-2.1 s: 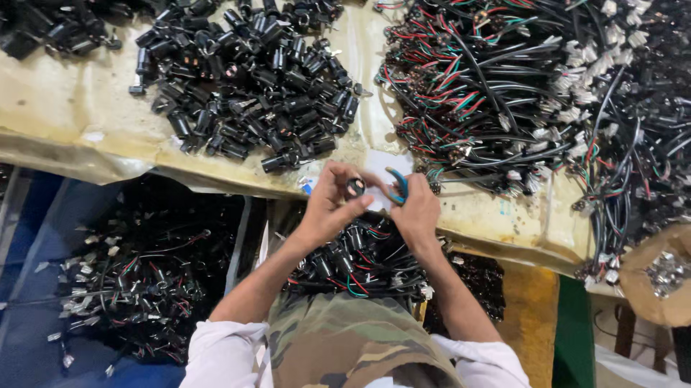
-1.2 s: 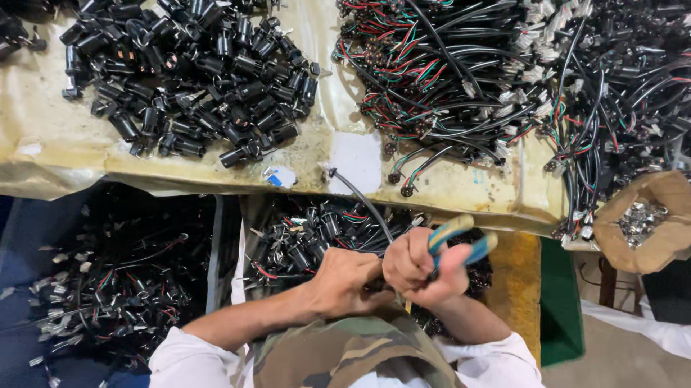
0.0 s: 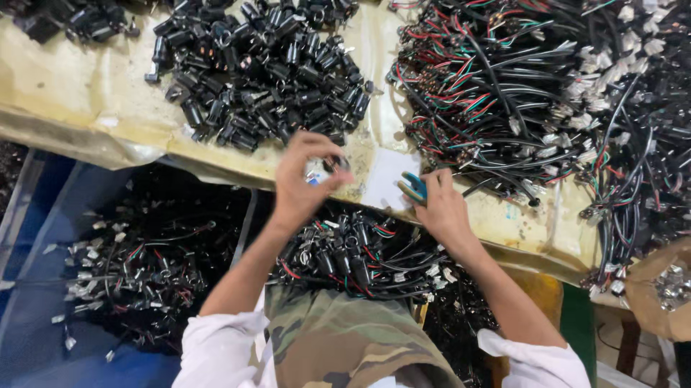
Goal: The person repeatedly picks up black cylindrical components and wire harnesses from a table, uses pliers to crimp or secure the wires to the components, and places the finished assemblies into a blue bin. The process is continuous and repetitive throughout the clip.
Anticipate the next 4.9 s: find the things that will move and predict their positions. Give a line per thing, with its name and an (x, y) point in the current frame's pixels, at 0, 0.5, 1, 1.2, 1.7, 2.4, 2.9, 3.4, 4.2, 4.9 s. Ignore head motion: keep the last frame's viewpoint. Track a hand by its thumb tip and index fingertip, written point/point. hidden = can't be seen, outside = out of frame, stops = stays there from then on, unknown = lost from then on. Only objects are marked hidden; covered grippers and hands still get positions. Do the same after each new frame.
blue-handled pliers: (415, 189) (513, 194) (425, 242) (508, 288) (487, 188) (397, 188) (471, 236) (511, 272) (382, 182) (451, 209)
black cylindrical switch: (334, 165) (373, 213) (388, 240) (412, 290) (353, 279) hidden hidden hidden hidden hidden
black cylindrical switch: (340, 135) (340, 135) (340, 135) (340, 135) (340, 135) (360, 159) (390, 224) (406, 273) hidden hidden
black cylindrical switch: (361, 105) (361, 105) (361, 105) (361, 105) (361, 105) (361, 105) (361, 105) (361, 105) (363, 101) (379, 191)
black wire harness: hidden (476, 182) (383, 195) (410, 217) (417, 269) hidden hidden hidden hidden hidden
black wire harness: hidden hidden hidden hidden hidden (450, 166) (479, 189) (406, 204) hidden hidden
black wire harness: hidden hidden hidden hidden hidden hidden hidden hidden (449, 175) (434, 189)
left hand: (349, 175)/(336, 152) (395, 232)/(382, 204) (400, 267)/(399, 248) (410, 302)/(413, 282) (374, 294)/(388, 281) (365, 178)/(355, 154) (397, 246)/(399, 229) (406, 281)/(401, 266) (378, 120)/(365, 102) (394, 209)/(392, 188)
right hand: (413, 196)/(423, 177) (459, 191)/(464, 186) (415, 244)/(421, 236) (521, 289)/(479, 288) (456, 184)/(467, 182) (397, 203)/(404, 183) (416, 223)/(424, 215) (496, 265)/(471, 270) (386, 191)/(387, 175) (414, 204)/(423, 197)

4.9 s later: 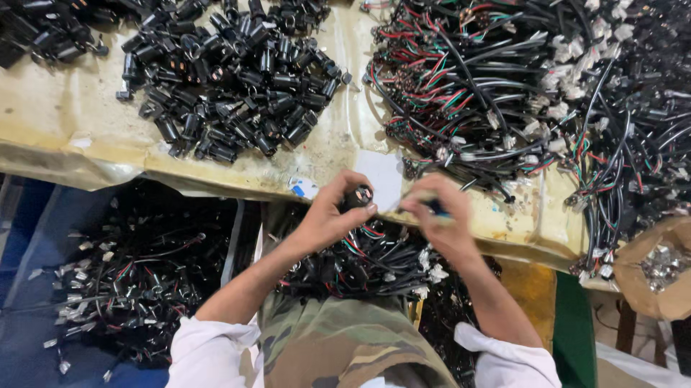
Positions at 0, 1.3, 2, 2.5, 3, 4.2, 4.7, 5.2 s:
blue-handled pliers: (434, 207) (439, 242) (610, 335) (366, 57) (582, 103) (399, 236) (471, 284) (479, 280)
black cylindrical switch: (357, 197) (382, 236) hidden hidden hidden hidden hidden hidden
black cylindrical switch: hidden hidden hidden (333, 108) (331, 173) (367, 252) (385, 287) (399, 270)
black wire harness: (416, 189) (396, 232) (574, 366) hidden hidden hidden hidden hidden
black wire harness: hidden hidden hidden hidden (520, 102) (359, 174) (400, 218) (408, 214)
left hand: (377, 213)/(373, 192) (392, 251)/(396, 238) (348, 102)/(342, 74) (349, 142)/(342, 115) (347, 188)/(346, 173) (374, 263)/(374, 249) (402, 305)/(397, 281) (410, 296)/(405, 273)
right hand: (397, 205)/(405, 198) (415, 242)/(422, 226) (594, 332)/(616, 347) (375, 73)/(388, 65) (556, 78)/(559, 71) (372, 242)/(377, 233) (509, 305)/(449, 297) (479, 300)/(451, 291)

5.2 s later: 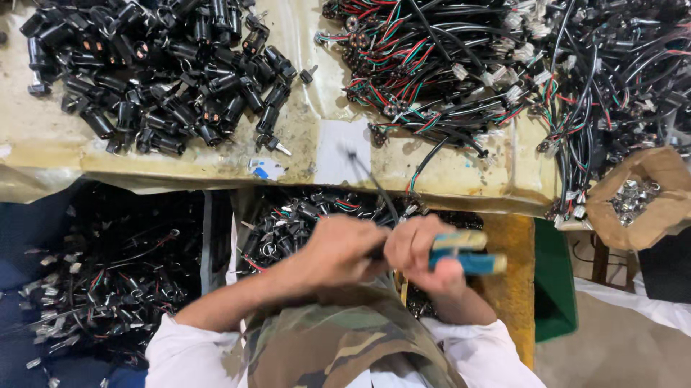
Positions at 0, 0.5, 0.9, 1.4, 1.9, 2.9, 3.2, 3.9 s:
blue-handled pliers: (456, 252) (468, 156) (351, 165) (366, 165) (381, 212) (529, 204) (417, 228) (377, 156)
black cylindrical switch: (268, 121) (268, 121) (299, 151) (328, 192) (339, 218) (289, 267) hidden hidden
black cylindrical switch: (278, 96) (278, 96) (278, 96) (278, 96) (278, 96) (278, 96) (278, 96) (323, 137)
black wire harness: hidden hidden (409, 112) (393, 125) (347, 153) (347, 265) (367, 269) hidden
black wire harness: (429, 160) (429, 160) (429, 160) (429, 160) (429, 160) (429, 160) (433, 169) (383, 195)
left hand: (390, 275)/(384, 252) (322, 209)/(318, 181) (307, 159)/(292, 132) (353, 211)/(341, 187) (361, 236)/(358, 220) (342, 284)/(347, 271) (327, 288)/(350, 267) (331, 146)/(323, 120)
right hand: (456, 273)/(430, 265) (419, 141)/(427, 143) (356, 176)/(353, 153) (361, 181)/(363, 166) (350, 206)/(364, 196) (496, 201)/(485, 207) (427, 217)/(420, 208) (360, 159)/(364, 163)

